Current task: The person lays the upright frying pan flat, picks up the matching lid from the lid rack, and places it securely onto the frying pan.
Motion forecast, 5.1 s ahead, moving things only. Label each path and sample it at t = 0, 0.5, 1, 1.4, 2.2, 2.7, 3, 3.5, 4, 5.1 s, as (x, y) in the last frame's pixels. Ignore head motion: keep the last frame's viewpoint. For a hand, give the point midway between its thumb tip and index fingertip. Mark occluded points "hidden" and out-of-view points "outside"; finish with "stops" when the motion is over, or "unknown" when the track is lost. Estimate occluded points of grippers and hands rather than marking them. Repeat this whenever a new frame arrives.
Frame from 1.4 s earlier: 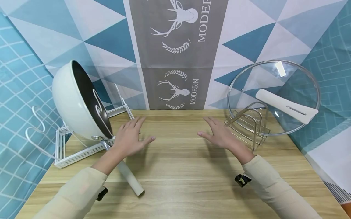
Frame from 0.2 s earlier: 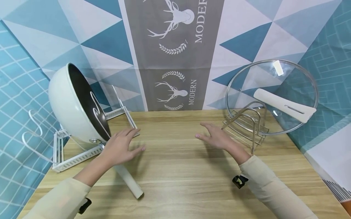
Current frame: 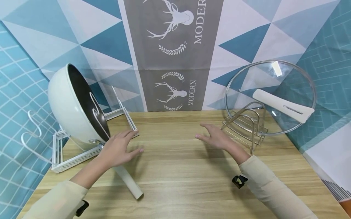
left hand: (137, 140) (134, 144) (132, 147) (127, 150) (111, 152) (103, 152) (98, 155) (97, 157) (99, 156) (105, 153)

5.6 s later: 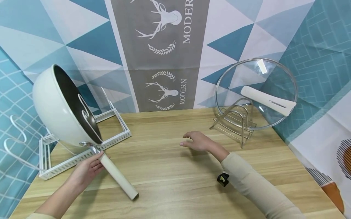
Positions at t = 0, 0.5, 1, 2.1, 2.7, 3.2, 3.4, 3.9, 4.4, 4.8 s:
left hand: (98, 155) (103, 153) (106, 151) (105, 148) (106, 149) stops
right hand: (179, 141) (176, 143) (174, 144) (167, 149) (161, 148) (156, 148) (155, 149) (154, 151) (152, 154) (150, 156)

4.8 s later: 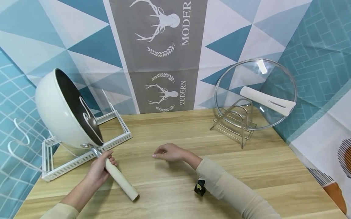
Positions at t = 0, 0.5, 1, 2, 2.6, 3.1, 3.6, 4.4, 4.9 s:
right hand: (150, 157) (149, 157) (146, 158) (141, 160) (136, 162) (132, 163) (127, 165) (120, 170) (117, 172)

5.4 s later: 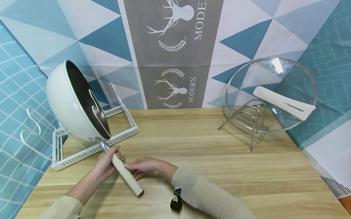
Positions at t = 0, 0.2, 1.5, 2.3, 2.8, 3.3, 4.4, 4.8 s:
white frying pan with dark interior: (79, 106) (80, 106) (79, 107) (79, 106) (79, 107) (76, 104) (75, 101) (74, 100)
right hand: (120, 171) (117, 173) (108, 180) (112, 179) (114, 181) (112, 181) stops

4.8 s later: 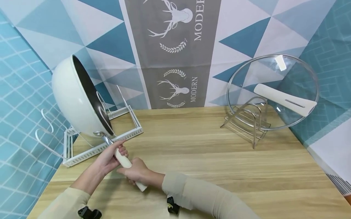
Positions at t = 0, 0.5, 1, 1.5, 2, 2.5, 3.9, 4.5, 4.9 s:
white frying pan with dark interior: (83, 101) (82, 101) (82, 100) (81, 98) (80, 98) (79, 96) (73, 91) (69, 88) (69, 86)

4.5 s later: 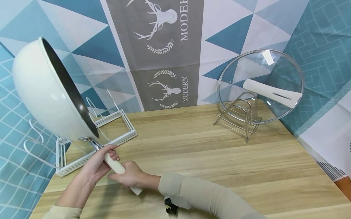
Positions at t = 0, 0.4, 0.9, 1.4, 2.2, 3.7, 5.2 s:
white frying pan with dark interior: (55, 95) (56, 93) (55, 92) (51, 89) (44, 77) (51, 70) (89, 67)
left hand: (110, 148) (111, 147) (112, 147) (112, 147) (112, 143) (120, 137) (143, 140)
right hand: (109, 179) (110, 178) (111, 178) (111, 177) (110, 174) (125, 167) (139, 173)

